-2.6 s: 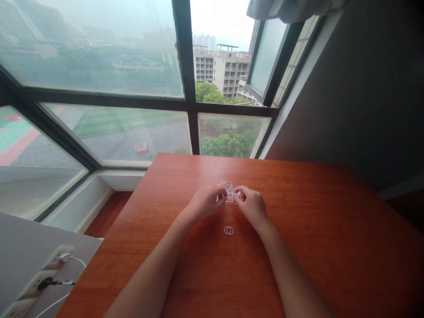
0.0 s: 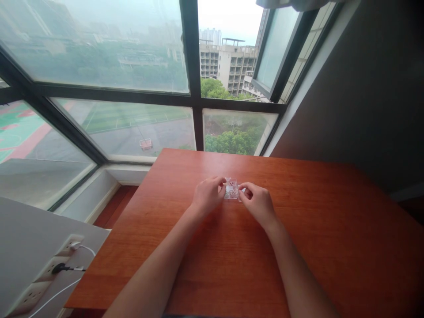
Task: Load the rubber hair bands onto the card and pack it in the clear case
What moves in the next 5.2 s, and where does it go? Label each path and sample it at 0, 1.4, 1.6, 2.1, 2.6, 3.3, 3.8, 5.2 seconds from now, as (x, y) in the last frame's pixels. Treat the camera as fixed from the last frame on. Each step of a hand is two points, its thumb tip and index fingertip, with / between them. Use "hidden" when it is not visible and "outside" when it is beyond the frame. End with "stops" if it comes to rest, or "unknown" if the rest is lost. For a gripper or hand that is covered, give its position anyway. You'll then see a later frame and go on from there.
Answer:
left hand: (223, 186)/(226, 184) (226, 199)/(225, 178) (227, 199)/(226, 177) (227, 198)/(227, 175) (230, 200)/(230, 177) (230, 201)/(229, 179) (230, 202)/(230, 180) (231, 202)/(234, 186)
right hand: (241, 193)/(238, 192) (251, 188)/(250, 188) (247, 183)/(244, 180) (235, 197)/(229, 188) (233, 196)/(231, 183) (238, 191)/(236, 184) (238, 190)/(237, 183) (234, 200)/(230, 189)

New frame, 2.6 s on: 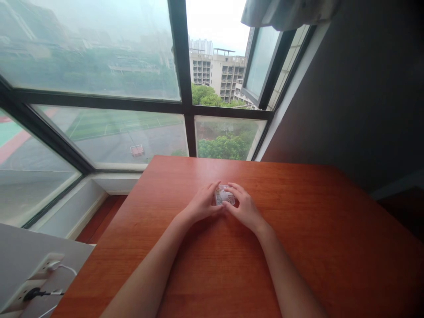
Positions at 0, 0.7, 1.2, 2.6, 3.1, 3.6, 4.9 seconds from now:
small clear plastic case with hinged lid: (225, 195) (224, 196) (224, 196) (224, 197) (225, 196) (226, 192) (268, 188)
left hand: (223, 207)/(222, 183) (223, 208)/(222, 185) (223, 208)/(223, 186) (224, 209)/(226, 192) (224, 208)/(224, 188) (222, 200)/(221, 184) (220, 204)/(226, 197)
right hand: (226, 202)/(224, 189) (231, 197)/(229, 190) (231, 196)/(230, 189) (227, 206)/(223, 195) (230, 203)/(225, 193) (224, 202)/(228, 193) (244, 188)/(242, 188)

